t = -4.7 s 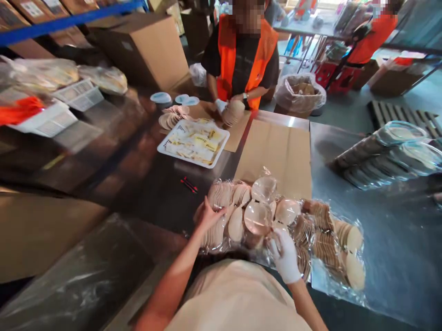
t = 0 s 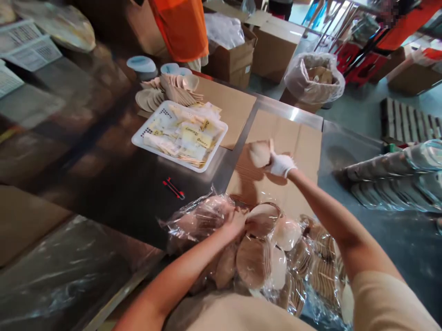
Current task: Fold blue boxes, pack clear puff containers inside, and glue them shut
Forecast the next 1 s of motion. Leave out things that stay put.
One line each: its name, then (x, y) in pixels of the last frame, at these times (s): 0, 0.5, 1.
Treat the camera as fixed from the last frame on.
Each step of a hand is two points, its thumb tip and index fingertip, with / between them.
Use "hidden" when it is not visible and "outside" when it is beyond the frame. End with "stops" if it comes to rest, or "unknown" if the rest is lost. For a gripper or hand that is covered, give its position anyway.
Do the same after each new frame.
stack of beige clamshell puff containers: (258, 165) (248, 181) (233, 180)
clear plastic bag: (197, 223) (175, 274) (176, 234)
left hand: (253, 221)/(247, 209) (201, 234)/(196, 222) (201, 218)/(193, 204)
right hand: (261, 170)/(266, 161) (247, 189)/(246, 175) (227, 195)/(226, 186)

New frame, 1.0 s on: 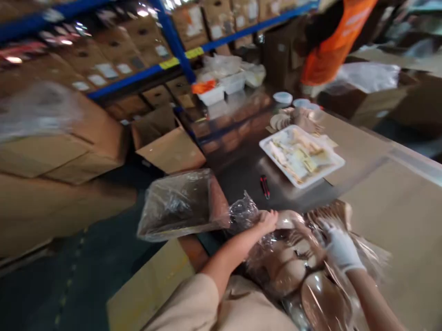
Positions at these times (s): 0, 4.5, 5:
stack of beige clamshell puff containers: (290, 260) (320, 278) (336, 242)
right hand: (316, 227)/(316, 219) (346, 325)/(315, 288) unknown

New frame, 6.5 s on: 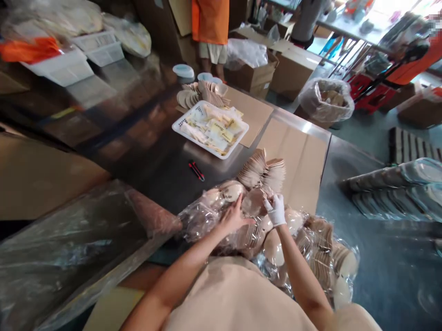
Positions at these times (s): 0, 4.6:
stack of beige clamshell puff containers: (252, 221) (264, 155)
clear plastic bag: (204, 219) (240, 209)
left hand: (250, 220)/(239, 192) (266, 179)/(264, 193)
right hand: (264, 198)/(266, 201) (266, 151)/(268, 152)

